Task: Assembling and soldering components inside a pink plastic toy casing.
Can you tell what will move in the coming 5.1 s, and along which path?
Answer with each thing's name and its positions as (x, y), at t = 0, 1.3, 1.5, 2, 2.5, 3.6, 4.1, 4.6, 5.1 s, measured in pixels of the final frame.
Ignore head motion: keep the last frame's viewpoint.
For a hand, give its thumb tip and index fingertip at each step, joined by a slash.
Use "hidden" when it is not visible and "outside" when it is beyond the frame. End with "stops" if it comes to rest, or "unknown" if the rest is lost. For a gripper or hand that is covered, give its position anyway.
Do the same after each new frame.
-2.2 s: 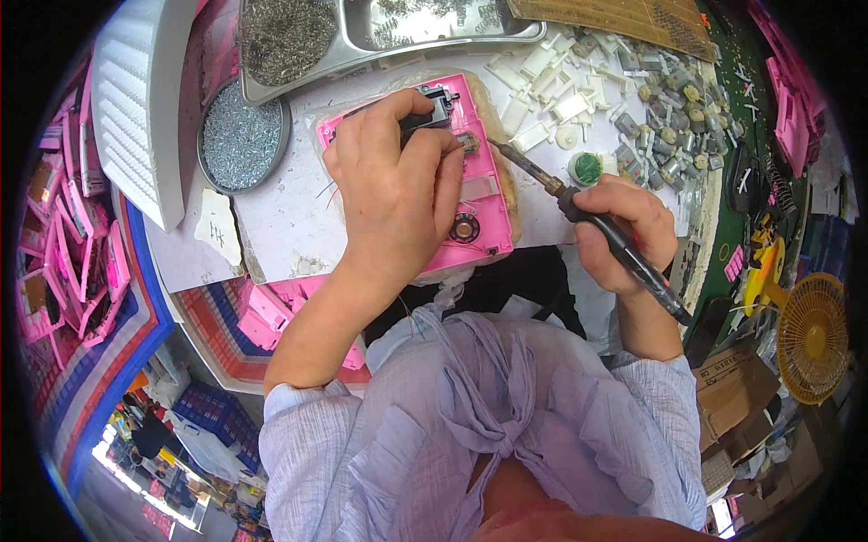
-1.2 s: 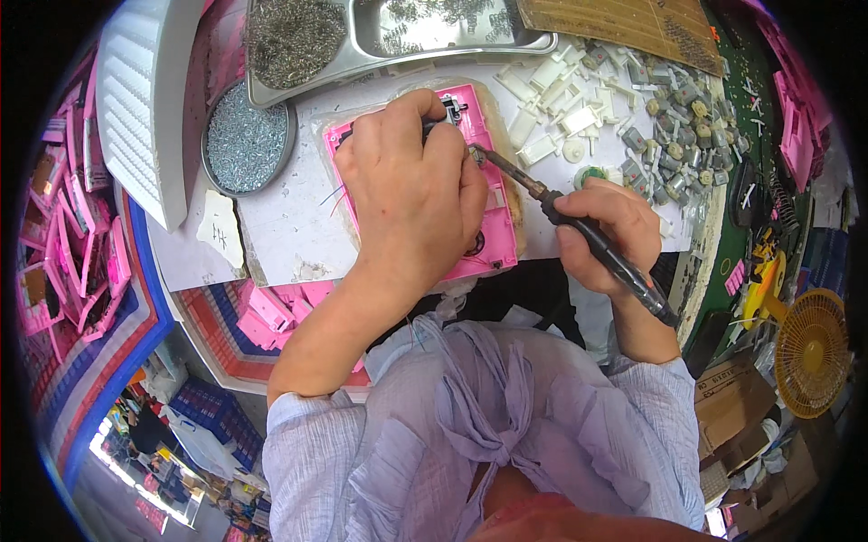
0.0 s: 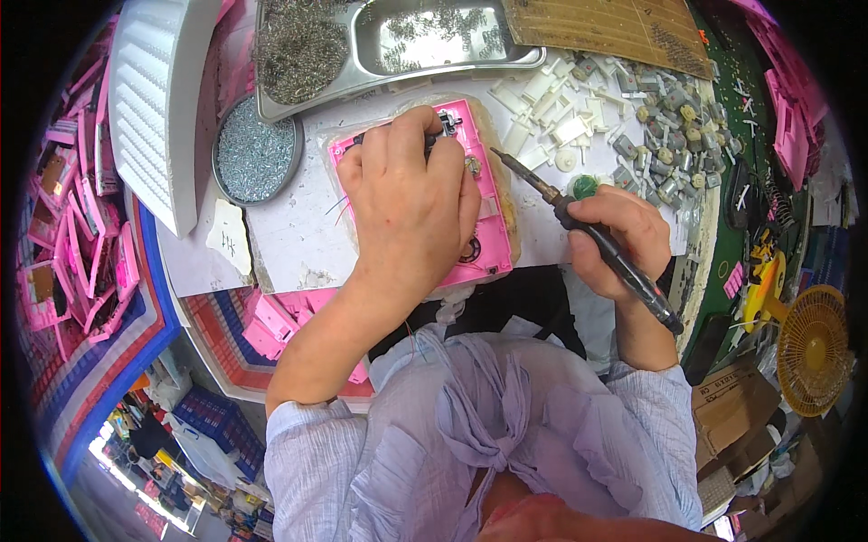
black soldering iron: (591, 233) (452, 132) (439, 148) (469, 132) (458, 141) (532, 227) (524, 228) (531, 217) (523, 213)
left hand: (461, 175)/(453, 160) (405, 168)/(402, 163) (403, 167)/(397, 159) (409, 169)/(401, 165) (408, 173)/(401, 169) (405, 171)/(393, 171) stops
right hand: (568, 229)/(577, 203) (419, 157)/(402, 90) (416, 156)/(391, 109) (441, 157)/(430, 89) (426, 157)/(410, 96) (505, 221)/(513, 195) (502, 218)/(494, 206) (512, 211)/(509, 191) (503, 208)/(500, 187)

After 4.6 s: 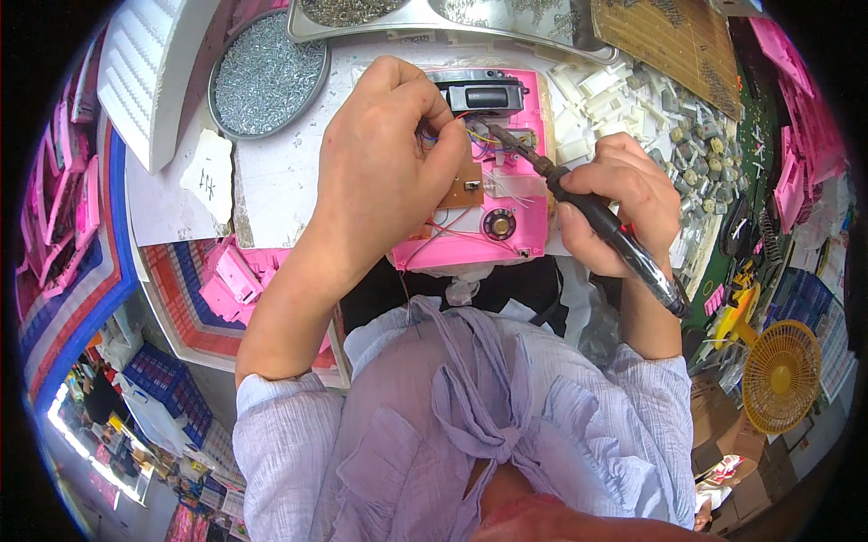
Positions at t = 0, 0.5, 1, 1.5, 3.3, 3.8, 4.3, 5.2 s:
black soldering iron: (587, 207) (580, 201) (577, 201) (581, 198) (657, 224) (721, 295) (686, 258) (682, 284)
left hand: (452, 125)/(431, 125) (449, 127)/(433, 126) (446, 125)/(431, 126) (446, 126)/(432, 127) (467, 136)/(460, 98) (470, 166)/(485, 97) (497, 180)/(500, 166) (478, 204)/(488, 191)
right hand: (563, 197)/(575, 176) (555, 192)/(568, 170) (555, 189)/(566, 170) (560, 193)/(571, 169) (600, 214)/(621, 192) (642, 231)/(674, 212) (587, 208)/(613, 163) (627, 255)/(638, 225)

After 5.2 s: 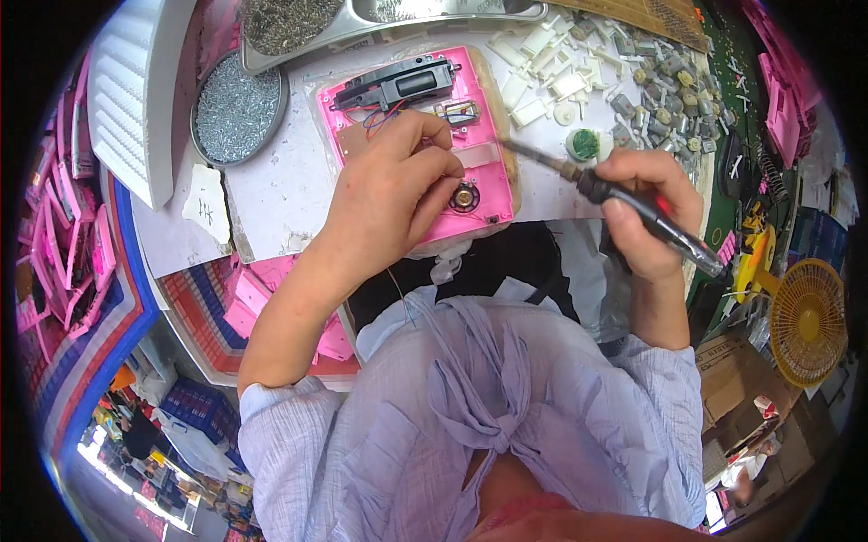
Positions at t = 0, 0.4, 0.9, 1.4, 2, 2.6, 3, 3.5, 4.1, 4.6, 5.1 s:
black soldering iron: (617, 198) (583, 214) (577, 211) (594, 213) (585, 210) (768, 239) (794, 263) (773, 215) stops
left hand: (443, 183)/(448, 168) (441, 186)/(447, 170) (441, 185)/(446, 171) (445, 189)/(452, 175) (454, 195)/(451, 181) (439, 191)/(444, 179) (440, 189)/(447, 178) (423, 205)/(436, 178) (423, 189)/(429, 161) (437, 142)/(448, 111) (433, 141)/(443, 112)
right hand: (596, 202)/(598, 167) (562, 223)/(558, 196) (560, 219)/(557, 193) (578, 226)/(578, 197) (565, 223)/(564, 193) (762, 249)/(763, 231) (793, 241)/(793, 239) (650, 181)/(655, 161) (468, 117)/(495, 104) (481, 110)/(502, 108) (463, 138)/(469, 126)

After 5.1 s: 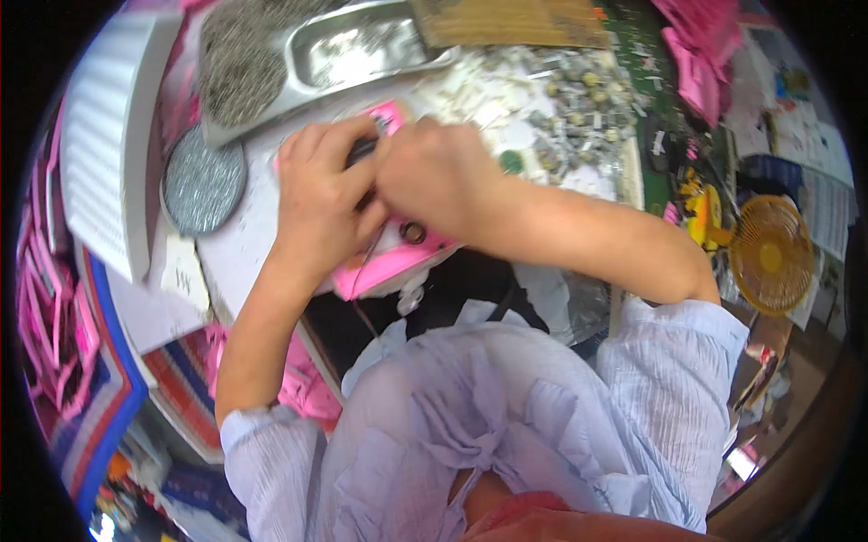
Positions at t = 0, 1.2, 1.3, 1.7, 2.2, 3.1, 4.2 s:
pink plastic casing cover: hidden hidden (736, 16) (306, 86) (380, 191) (364, 203) (369, 201)
left hand: (380, 188)/(385, 161) (372, 112)/(387, 90) (323, 108)/(336, 82) (245, 121)/(285, 77) (350, 212)/(294, 149) (346, 249)/(305, 199) (204, 190)/(201, 196)

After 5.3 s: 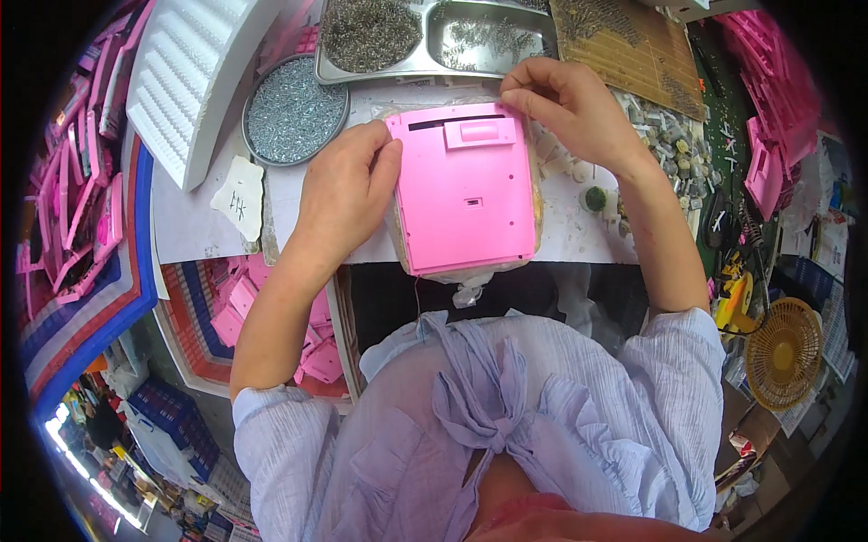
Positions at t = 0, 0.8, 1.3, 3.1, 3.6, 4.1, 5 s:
gray electric screwdriver: hidden hidden hidden hidden (700, 300) (687, 287) (674, 284)
left hand: (397, 145)/(381, 156) (400, 141)/(389, 151) (404, 147)/(388, 165) (293, 120)/(282, 123) (473, 247)/(466, 236) (475, 246)/(469, 235) (490, 265)/(484, 247)
right hand: (510, 100)/(513, 101) (502, 103)/(502, 99) (542, 155)/(535, 144) unknown

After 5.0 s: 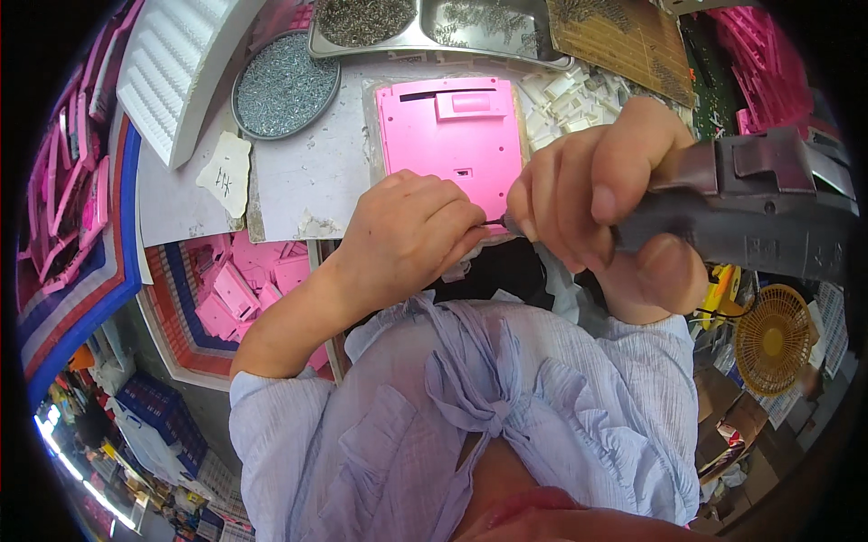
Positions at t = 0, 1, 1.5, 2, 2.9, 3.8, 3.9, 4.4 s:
gray electric screwdriver: (678, 220) (698, 242) (706, 246) (676, 264) (672, 270) (609, 265) (665, 217) (679, 76)
left hand: (479, 235)/(474, 216) (481, 222)/(478, 212) (486, 216)/(478, 209) (457, 198)/(429, 206) (458, 190)/(448, 184) (463, 196)/(451, 192) stops
right hand: (677, 264)/(608, 176) (722, 320)/(690, 221) (733, 330)/(705, 233) (624, 293)/(620, 244) (580, 291)/(594, 261) (534, 266)/(552, 244) (594, 257)/(609, 233) (630, 82)/(631, 84)

